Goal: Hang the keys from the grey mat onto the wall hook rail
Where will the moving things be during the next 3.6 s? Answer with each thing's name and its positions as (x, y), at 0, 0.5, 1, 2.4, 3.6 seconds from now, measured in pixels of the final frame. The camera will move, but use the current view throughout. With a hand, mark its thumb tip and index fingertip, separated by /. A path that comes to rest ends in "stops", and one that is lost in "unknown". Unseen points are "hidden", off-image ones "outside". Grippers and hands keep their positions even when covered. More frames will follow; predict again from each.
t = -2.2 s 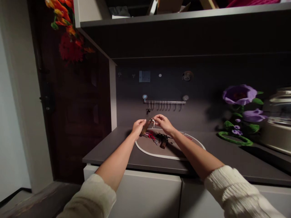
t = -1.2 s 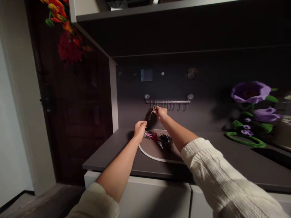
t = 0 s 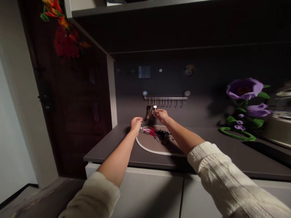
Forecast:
keys with pink loop: (145, 130) (145, 130) (145, 130) (148, 126) (155, 121)
left hand: (142, 119)/(143, 118) (141, 123)/(142, 122) (142, 128)/(141, 129) (145, 120)/(146, 121) (150, 120)/(149, 120)
right hand: (155, 112)/(157, 110) (154, 120)/(155, 117) (152, 128)/(150, 128) (152, 124)/(151, 122) (157, 116)/(157, 117)

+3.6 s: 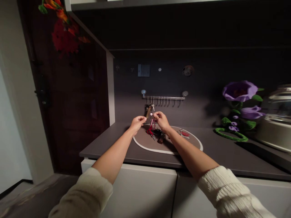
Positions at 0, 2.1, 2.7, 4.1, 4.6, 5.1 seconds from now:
keys with pink loop: (152, 119) (156, 111) stops
left hand: (148, 118)/(146, 119) (149, 120)/(147, 121) (148, 121)/(147, 122) (150, 128)/(150, 129) (151, 124)/(150, 125) (153, 123)/(151, 123)
right hand: (154, 114)/(154, 115) (155, 107)/(155, 108) (158, 112)/(159, 111) (153, 130)/(153, 129) (151, 130)/(152, 130) (150, 128)/(151, 130)

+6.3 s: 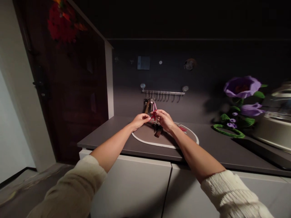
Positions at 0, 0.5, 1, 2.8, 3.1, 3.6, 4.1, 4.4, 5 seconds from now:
keys with red strap: (154, 116) (160, 112) (160, 101) (158, 103) stops
black-headed keys: hidden hidden hidden hidden hidden hidden (154, 125) (154, 124) (154, 119)
left hand: (152, 118)/(151, 118) (152, 118)/(150, 119) (152, 118)/(150, 120) (150, 120)/(148, 120) (151, 121)/(151, 120) (152, 124)/(152, 124) (151, 122)/(151, 123) (151, 119)/(152, 120) (154, 116)/(153, 116)
right hand: (156, 112)/(156, 112) (159, 105)/(160, 104) (159, 99)/(160, 99) unknown

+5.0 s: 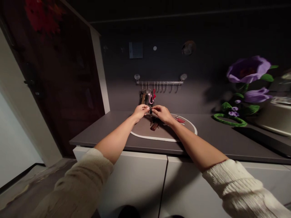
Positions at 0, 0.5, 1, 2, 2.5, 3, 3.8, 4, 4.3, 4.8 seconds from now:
black-headed keys: (151, 112) (153, 110) (158, 105) (159, 92) stops
right hand: (152, 110)/(151, 110) (154, 107)/(153, 108) (159, 100)/(160, 103) (160, 89)/(159, 88) (159, 92)/(158, 92) unknown

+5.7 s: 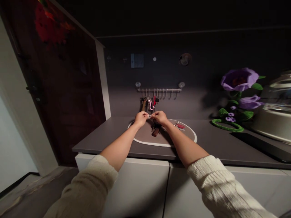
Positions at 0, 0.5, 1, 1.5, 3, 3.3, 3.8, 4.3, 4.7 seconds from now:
small bunch of silver keys: (151, 119) (149, 117) (148, 116) (150, 115) (159, 99) (159, 100) (160, 101) stops
right hand: (150, 116)/(151, 117) (149, 113)/(151, 113) (149, 113)/(151, 111) (150, 112)/(151, 112) (160, 97)/(161, 96) (161, 97)/(162, 97) (161, 99)/(161, 98) (160, 100)/(161, 99) (160, 102)/(161, 101)

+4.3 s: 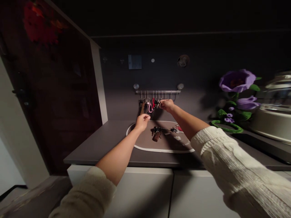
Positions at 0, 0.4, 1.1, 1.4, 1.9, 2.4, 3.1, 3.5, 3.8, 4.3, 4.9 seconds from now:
key with silver fob: hidden hidden hidden hidden hidden (164, 127) (162, 122) (163, 119) stops
left hand: (150, 118)/(150, 118) (151, 118)/(152, 119) (153, 120)/(153, 120) (152, 120)/(153, 120) (152, 118)/(153, 118) (157, 117)/(158, 117) (160, 121)/(161, 121) (163, 123)/(161, 119) (163, 122)/(161, 120) (159, 118)/(160, 119) (158, 116)/(160, 117)
right hand: (159, 102)/(160, 101) (159, 104)/(160, 103) (160, 109)/(162, 107) (161, 116)/(161, 114) (164, 127)/(164, 128) (164, 127)/(163, 127) (164, 120)/(163, 121) (166, 116)/(165, 117) (166, 114)/(165, 116) (167, 115)/(165, 116) (162, 119)/(161, 118)

